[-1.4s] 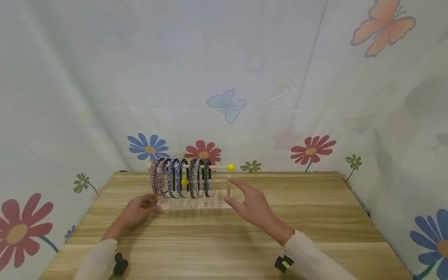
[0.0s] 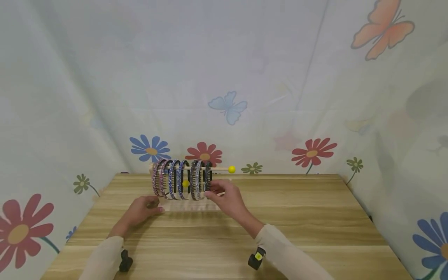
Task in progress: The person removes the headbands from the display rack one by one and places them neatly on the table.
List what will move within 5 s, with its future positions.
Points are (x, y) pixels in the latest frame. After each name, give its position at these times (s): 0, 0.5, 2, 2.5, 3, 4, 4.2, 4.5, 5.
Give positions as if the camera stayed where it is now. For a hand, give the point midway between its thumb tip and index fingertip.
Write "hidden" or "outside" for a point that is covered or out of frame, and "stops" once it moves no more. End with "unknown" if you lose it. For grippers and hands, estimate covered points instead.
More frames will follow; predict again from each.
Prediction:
black beaded headband: (207, 178) (210, 178) (218, 165) (224, 164) (234, 163) (275, 164) (286, 167) (304, 171) (324, 177)
right hand: (203, 187) (205, 187) (215, 176) (220, 174) (228, 172) (263, 168) (272, 167) (287, 168) (304, 171)

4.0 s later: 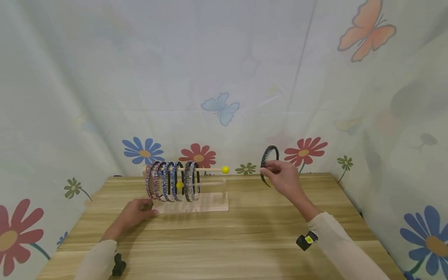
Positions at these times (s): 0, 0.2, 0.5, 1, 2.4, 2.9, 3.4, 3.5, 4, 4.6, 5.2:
black beaded headband: (268, 163) (279, 166) (296, 169) (315, 175) (331, 193) (330, 195) (329, 197) stops
right hand: (257, 167) (265, 167) (279, 167) (296, 170) (309, 188) (308, 189) (307, 191) (307, 192) (308, 189) (295, 170) (255, 171)

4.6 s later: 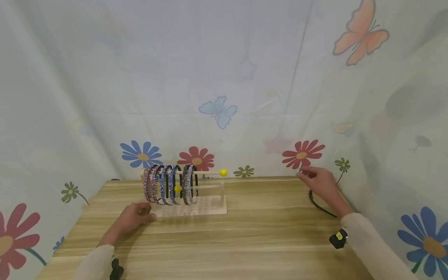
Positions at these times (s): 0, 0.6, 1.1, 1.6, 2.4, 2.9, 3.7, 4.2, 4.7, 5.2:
silver beaded headband: (190, 184) (190, 184) (190, 184) (190, 184) (190, 184) (191, 183) (200, 173) (202, 169) (210, 167) (219, 164)
right hand: (293, 172) (253, 173) (221, 181) (198, 187) (186, 191) (187, 191) (198, 183) (200, 178) (207, 174) (215, 170)

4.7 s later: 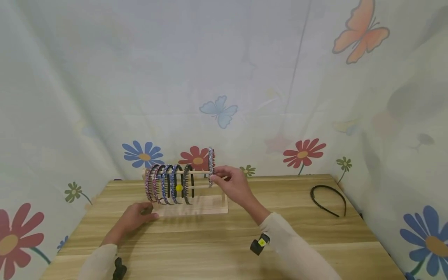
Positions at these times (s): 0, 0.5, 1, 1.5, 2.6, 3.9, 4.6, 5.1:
silver beaded headband: (211, 166) (220, 163) (237, 162) (254, 164) (288, 185) (293, 196) stops
right hand: (208, 173) (216, 169) (229, 168) (242, 167) (269, 178) (274, 188) (273, 189) (266, 176)

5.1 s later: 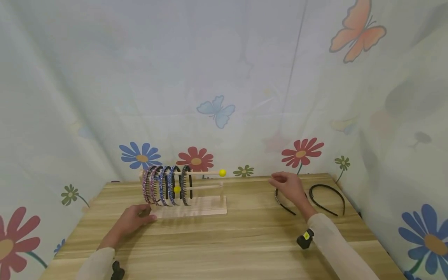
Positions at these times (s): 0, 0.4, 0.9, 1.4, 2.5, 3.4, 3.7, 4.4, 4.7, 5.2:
dark green beaded headband: (184, 185) (184, 185) (184, 185) (184, 185) (184, 183) (194, 174) (194, 172) (205, 165) (212, 162) (224, 161)
right hand: (264, 176) (247, 170) (215, 176) (189, 188) (180, 192) (191, 184) (191, 183) (201, 174) (208, 171) (218, 169)

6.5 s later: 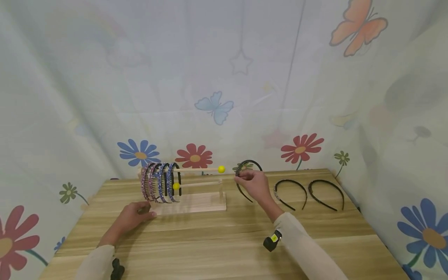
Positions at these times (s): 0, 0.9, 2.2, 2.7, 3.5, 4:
dark green beaded headband: (249, 178) (254, 190) (252, 194) stops
right hand: (232, 176) (234, 185) (233, 189) (234, 189) (230, 183) (213, 185)

